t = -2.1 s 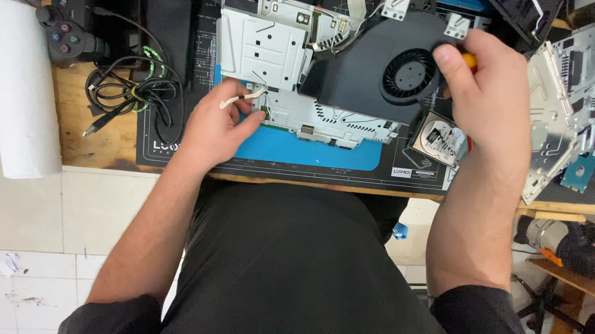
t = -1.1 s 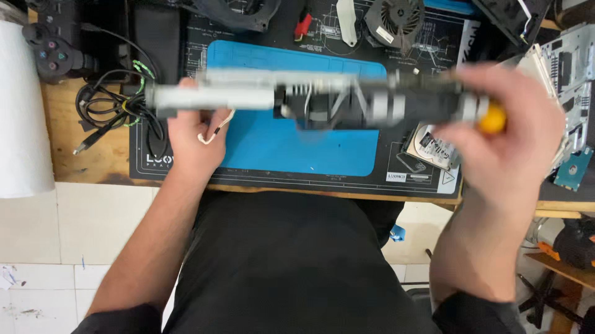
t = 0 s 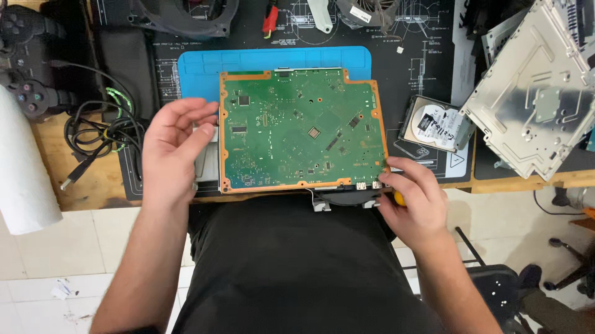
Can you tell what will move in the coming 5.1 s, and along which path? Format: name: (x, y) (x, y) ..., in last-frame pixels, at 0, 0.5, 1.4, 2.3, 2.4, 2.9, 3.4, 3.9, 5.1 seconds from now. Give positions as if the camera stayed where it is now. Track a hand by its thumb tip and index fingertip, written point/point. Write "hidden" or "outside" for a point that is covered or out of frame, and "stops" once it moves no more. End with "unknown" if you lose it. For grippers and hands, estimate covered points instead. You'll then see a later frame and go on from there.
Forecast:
green motherboard: (302, 132) (299, 132) (295, 117) (291, 112) (293, 111) (292, 111) (290, 109) (263, 82) hidden
metal console chassis with fan: (296, 158) (287, 160) (275, 154) (268, 152) stops
red and yellow screwdriver: (400, 198) (417, 202) (314, 127) (287, 120) (284, 120) (287, 116) (286, 112) (293, 80) (226, 92)
left hand: (213, 128)/(202, 99) (217, 162)/(207, 156) (249, 191)/(207, 142) (218, 172)/(227, 155) (216, 172)/(228, 160) (223, 174)/(232, 164) (223, 176)/(234, 165) (217, 172)/(236, 157) (179, 149)/(187, 111)
right hand: (384, 183)/(381, 175) (386, 194)/(389, 176) (247, 183)/(229, 176) (253, 197)/(234, 179) (252, 193)/(237, 182) (246, 188)/(234, 182) (245, 191)/(236, 180) (235, 179)/(232, 168) (211, 106)/(222, 104)

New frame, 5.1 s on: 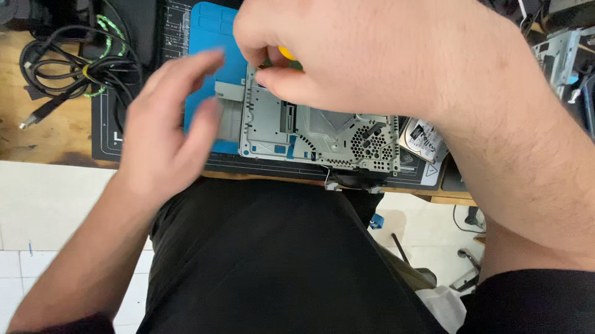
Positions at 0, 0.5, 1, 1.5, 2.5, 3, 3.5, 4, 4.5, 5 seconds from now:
green motherboard: hidden (360, 33) (379, 48) (406, 49) (354, 44) (332, 2) outside outside outside outside
red and yellow screwdriver: (287, 53) (418, 83) (518, 107) (564, 124) (530, 66) (496, 92) (466, 101) (464, 107) (461, 111) (450, 109)
left hand: (205, 104)/(224, 63) (268, 7)/(283, 8) (266, 15)/(285, 11) (268, 2)/(285, 3) outside outside outside outside outside outside

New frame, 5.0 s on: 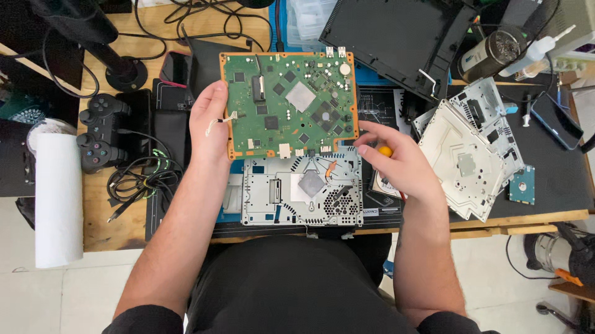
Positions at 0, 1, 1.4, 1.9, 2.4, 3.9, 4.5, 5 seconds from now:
green motherboard: (289, 104) (301, 130) (301, 126) (339, 75) (342, 85) (369, 24) (370, 66) (370, 66)
red and yellow screwdriver: (386, 156) (392, 174) (394, 173) (439, 129) (436, 126) (443, 94) (402, 164) (395, 204)
left hand: (220, 85)/(226, 87) (228, 110)/(237, 107) (228, 103)/(236, 100) (263, 65)/(277, 51) (279, 75)/(290, 70) (306, 22)/(299, 11) (284, 155)/(287, 145) (278, 204)/(279, 195)
right hand: (362, 150)/(360, 126) (372, 171)/(372, 142) (373, 169)/(375, 137) (414, 116)/(406, 90) (417, 116)/(410, 94) (431, 64)/(433, 41) (405, 155)/(412, 128) (414, 183)/(415, 177)

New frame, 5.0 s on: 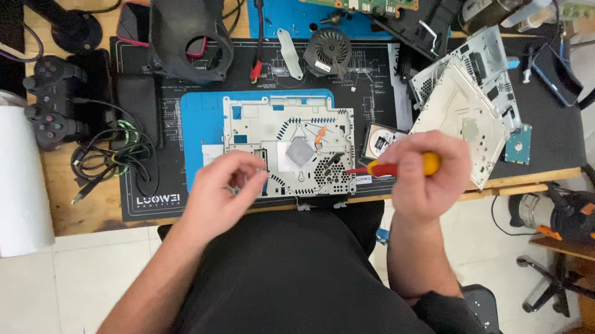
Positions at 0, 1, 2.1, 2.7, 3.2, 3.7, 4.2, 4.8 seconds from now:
red and yellow screwdriver: (390, 169) (371, 172) (361, 175) (360, 175) (358, 185) (358, 179) (344, 176) hidden
left hand: (263, 175)/(263, 165) (265, 174)/(267, 162) (266, 174)/(267, 165) (269, 174)/(271, 164) (320, 173)/(328, 163) (342, 182)/(351, 178) (344, 181)/(341, 183) (344, 182)/(339, 183)
right hand: (411, 145)/(413, 138) (393, 160)/(384, 161) (375, 175)/(375, 174) (372, 174)/(373, 174) (355, 189)/(361, 177) (349, 190)/(360, 174) (341, 204)/(341, 162) (360, 206)/(345, 176)

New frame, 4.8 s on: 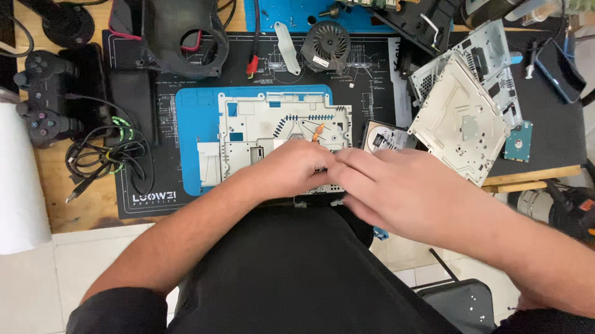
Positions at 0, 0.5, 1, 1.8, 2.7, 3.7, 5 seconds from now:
red and yellow screwdriver: hidden hidden hidden (338, 177) (345, 176) (413, 162) (385, 154)
left hand: (341, 181)/(336, 182) (342, 179)/(334, 174) (345, 180)/(332, 176) (347, 179)/(328, 175) (290, 169)/(278, 166) (301, 165)/(297, 171) (280, 150)/(274, 160)
right hand: (357, 207)/(342, 177) (352, 189)/(342, 174) (343, 192)/(346, 168) (341, 186)/(347, 173) (354, 177)/(349, 168) (405, 169)/(436, 135) (378, 150)/(393, 142)

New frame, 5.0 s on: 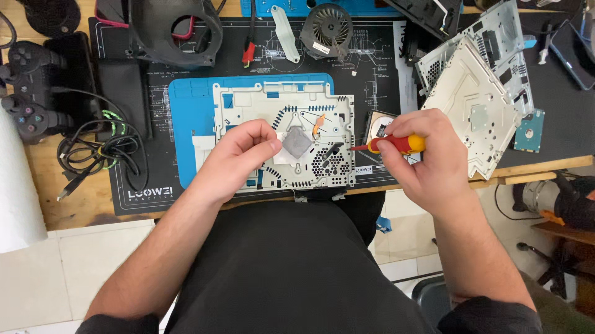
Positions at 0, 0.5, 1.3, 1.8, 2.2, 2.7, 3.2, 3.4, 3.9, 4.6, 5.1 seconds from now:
red and yellow screwdriver: (390, 146) (386, 151) (382, 153) (369, 149) (367, 148) (368, 151) (369, 146) (370, 143) (384, 150) (431, 137) (431, 141)
left hand: (279, 142)/(272, 152) (284, 145)/(278, 153) (296, 157)/(289, 164) (308, 166)/(297, 171) (314, 171)/(307, 172) (339, 159)/(333, 154) (338, 157)/(333, 152) (339, 157)/(334, 152) (337, 156)/(334, 151) (324, 147)/(335, 157) (329, 149)/(342, 146)
right hand: (382, 141)/(399, 134) (368, 165)/(394, 139) (387, 166)/(384, 145) (385, 157)/(377, 143) (377, 153)/(378, 144) (391, 158)/(368, 146) (377, 158)/(382, 142) (371, 154)/(376, 139) (393, 152)/(375, 138) (441, 139)/(435, 120) (443, 145)/(438, 123)

